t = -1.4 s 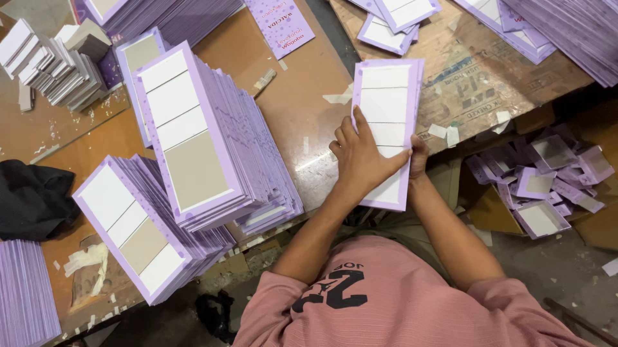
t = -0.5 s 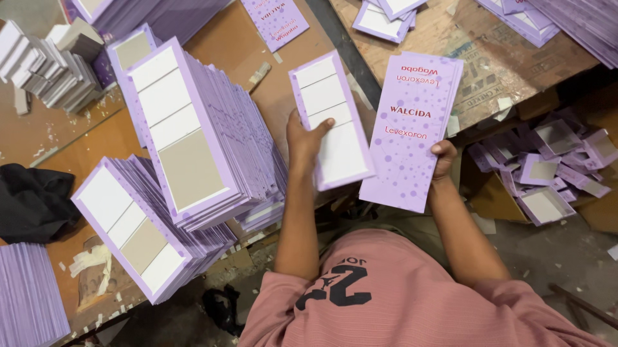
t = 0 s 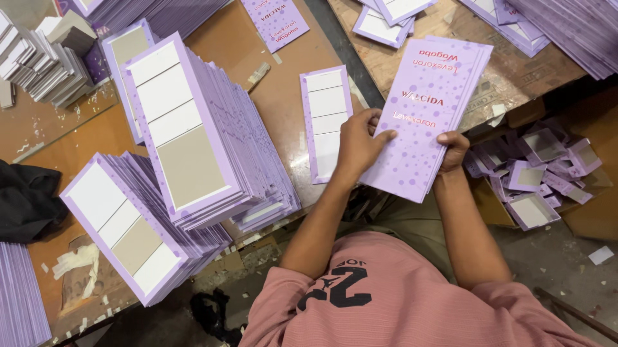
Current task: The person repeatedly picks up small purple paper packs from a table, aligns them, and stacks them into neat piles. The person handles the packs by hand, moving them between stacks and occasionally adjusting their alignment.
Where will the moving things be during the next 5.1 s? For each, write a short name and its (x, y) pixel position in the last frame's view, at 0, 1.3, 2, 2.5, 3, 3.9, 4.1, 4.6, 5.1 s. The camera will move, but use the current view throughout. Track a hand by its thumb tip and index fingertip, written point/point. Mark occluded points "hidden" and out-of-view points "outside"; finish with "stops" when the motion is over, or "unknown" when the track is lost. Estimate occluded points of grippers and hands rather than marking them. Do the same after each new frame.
bundle of purple printed cards: (427, 118) (425, 123) (422, 133) (463, 121) (452, 129) (448, 120) (446, 121) (430, 125) (430, 139)
purple card with white panels: (423, 118) (402, 120) (365, 122) (309, 76) (327, 125) hidden hidden hidden hidden
purple card with one grey panel: hidden hidden (421, 133) (464, 123) (456, 131) (334, 115) (335, 120) (345, 113) (345, 113)
purple card with one grey panel: hidden hidden hidden hidden hidden (459, 118) (457, 120) (451, 120) (546, 47)
left hand: (392, 132)/(384, 119) (425, 158)/(381, 104) (353, 125)/(359, 111) (286, 89)/(271, 67) (312, 132)/(297, 121) (317, 124)/(310, 115) (320, 132)/(304, 116) (393, 138)/(374, 127) (379, 142)/(373, 135)
right hand: (441, 137)/(421, 103) (424, 134)/(406, 103) (445, 145)/(420, 116) (488, 141)/(463, 100) (476, 147)/(454, 109) (456, 144)/(439, 108) (459, 143)/(442, 107) (432, 149)/(412, 116) (433, 153)/(415, 114)

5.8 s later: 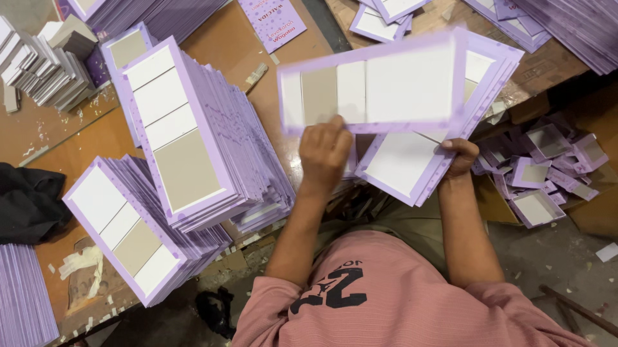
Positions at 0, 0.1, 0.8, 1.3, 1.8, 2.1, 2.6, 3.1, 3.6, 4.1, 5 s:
bundle of purple printed cards: (444, 130) (453, 116) (411, 129) (412, 125) (433, 123) (437, 117) (427, 119) (430, 118) (434, 117) (432, 114) (426, 114)
purple card with one grey panel: (369, 85) (371, 95) (347, 123) (318, 95) (318, 95) hidden hidden hidden hidden hidden hidden
purple card with one grey panel: (430, 135) (441, 118) (398, 131) (396, 129) (355, 107) (326, 115) stops
left hand: (347, 130)/(343, 135) (331, 118)/(331, 120) (333, 130)/(323, 116) (378, 127)/(368, 120) (336, 120)/(332, 115) (311, 115)/(292, 98) (392, 128)/(378, 125) (402, 125)/(375, 117) (404, 119)/(373, 114) (406, 120)/(371, 115) (399, 119)/(374, 124)
right hand: (449, 143)/(433, 110) (449, 144)/(438, 106) (422, 150)/(400, 128) (419, 149)/(399, 124) (435, 149)/(414, 114) (443, 145)/(426, 108) (429, 145)/(411, 114) (427, 145)/(410, 115) (426, 150)/(405, 118) (421, 152)/(401, 120) (414, 157)/(397, 122)

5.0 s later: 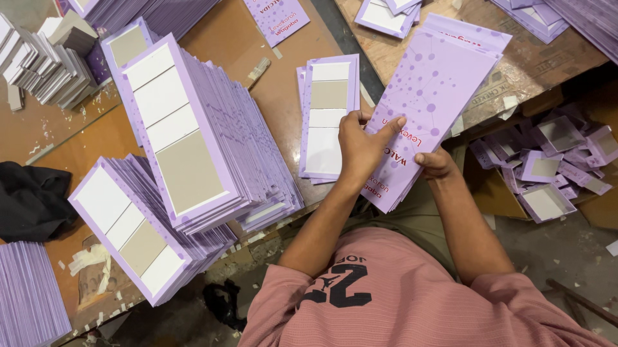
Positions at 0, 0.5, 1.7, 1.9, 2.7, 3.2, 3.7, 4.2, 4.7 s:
bundle of purple printed cards: (431, 114) (432, 112) (416, 146) (416, 148) (402, 145) (451, 129) (458, 128) (433, 137) (446, 136)
purple card with one grey panel: (429, 118) (432, 118) (428, 158) (433, 160) (433, 168) (395, 140) (371, 115) (359, 120) (327, 108)
purple card with three grey panels: hidden hidden hidden hidden (408, 145) (480, 112) (468, 124) (438, 137) (441, 143)
left hand: (403, 120)/(377, 124) (402, 122)/(370, 123) (403, 162)/(372, 162) (407, 172)/(372, 177) (402, 222)/(408, 208) (363, 188)/(362, 181) (332, 131)/(339, 121) (325, 124)/(322, 112) (328, 89)/(311, 71)
right hand: (418, 158)/(399, 120) (418, 163)/(394, 117) (408, 193)/(386, 140) (407, 192)/(387, 141) (406, 183)/(390, 134) (445, 159)/(435, 112) (455, 165)/(448, 112) (444, 171)/(424, 116) (480, 149)/(451, 110)

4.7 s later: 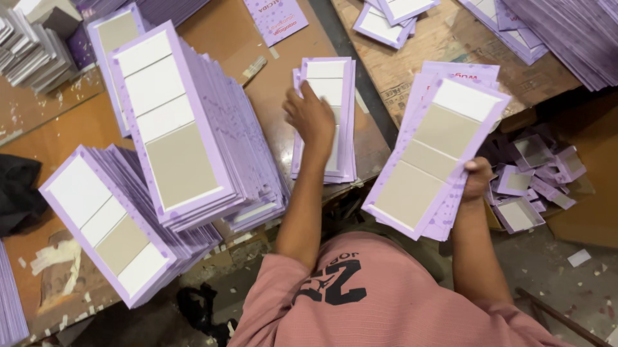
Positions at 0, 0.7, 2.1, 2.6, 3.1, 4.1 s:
bundle of purple printed cards: (439, 149) (439, 110) (450, 242) (445, 250) (410, 299) (410, 299)
purple card with three grey panels: (435, 156) (411, 119) (323, 138) stops
purple card with white panels: hidden hidden (427, 129) (427, 122) (459, 100) (450, 114)
left hand: (326, 98)/(311, 79) (420, 164)/(376, 101) (409, 155)/(392, 130) (416, 156)/(403, 129) (428, 170)/(417, 143) (451, 143)/(444, 121)
right hand: (471, 164)/(444, 126) (430, 117)/(413, 100) (453, 119)/(471, 106) (401, 136)/(464, 114) (456, 121)/(455, 96) (449, 116)/(443, 110)

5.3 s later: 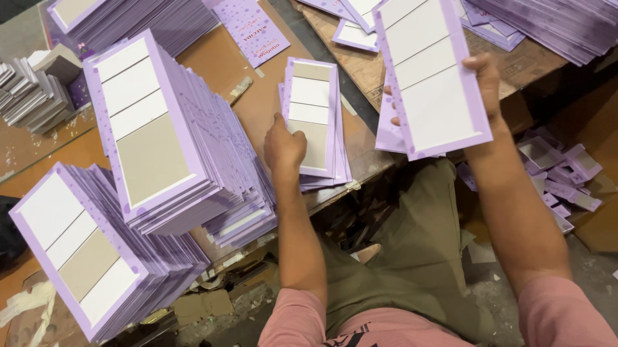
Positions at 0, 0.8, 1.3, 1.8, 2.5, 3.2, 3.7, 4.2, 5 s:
purple card with white panels: (430, 67) (317, 115) hidden hidden hidden hidden hidden hidden hidden
small stack of purple panelled cards: (313, 123) (317, 119) (319, 105) (324, 84) (325, 81) (183, 147) outside (164, 297) (34, 325)
left hand: (296, 134)/(275, 114) (305, 114)/(288, 126) (306, 102)/(298, 117) (305, 99)/(299, 92) (320, 108)/(306, 112) (186, 226)/(164, 203) outside outside/(37, 330) outside/(10, 344)
right hand: (464, 57)/(420, 43) (314, 127)/(338, 112) (317, 105)/(340, 95) (324, 102)/(341, 75) (339, 116)/(348, 87) (329, 172)/(314, 136) (269, 216)/(257, 174) (275, 248)/(245, 212) (180, 324)/(159, 294)

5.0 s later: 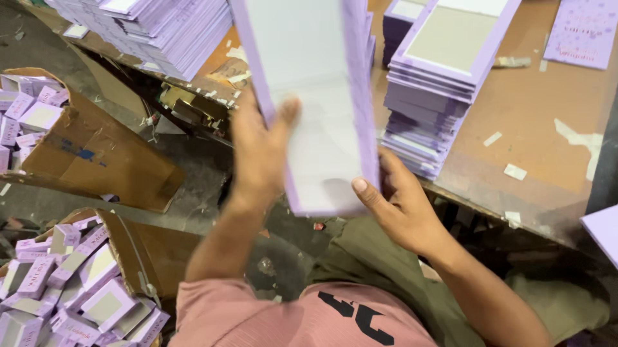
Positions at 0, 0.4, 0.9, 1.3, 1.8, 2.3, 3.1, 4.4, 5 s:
bundle of purple printed cards: (604, 231) (604, 231) (604, 231) (604, 231) outside outside outside stops
small stack of purple panelled cards: (314, 92) (312, 29) (324, 33) (326, 55) stops
purple card with three grey panels: hidden hidden hidden hidden hidden hidden outside (599, 158) hidden
purple card with two grey panels: hidden hidden hidden hidden outside outside outside outside (590, 157)
left hand: (294, 99)/(286, 86) (309, 2)/(304, 7) (320, 11)/(311, 22) (313, 9)/outside outside outside outside (564, 159)/(561, 138) (547, 157)/(545, 131)
right hand: (361, 188)/(362, 156) (430, 220)/(426, 203) (429, 238)/(424, 223) (442, 241)/(439, 225) outside outside outside outside (612, 203)/outside

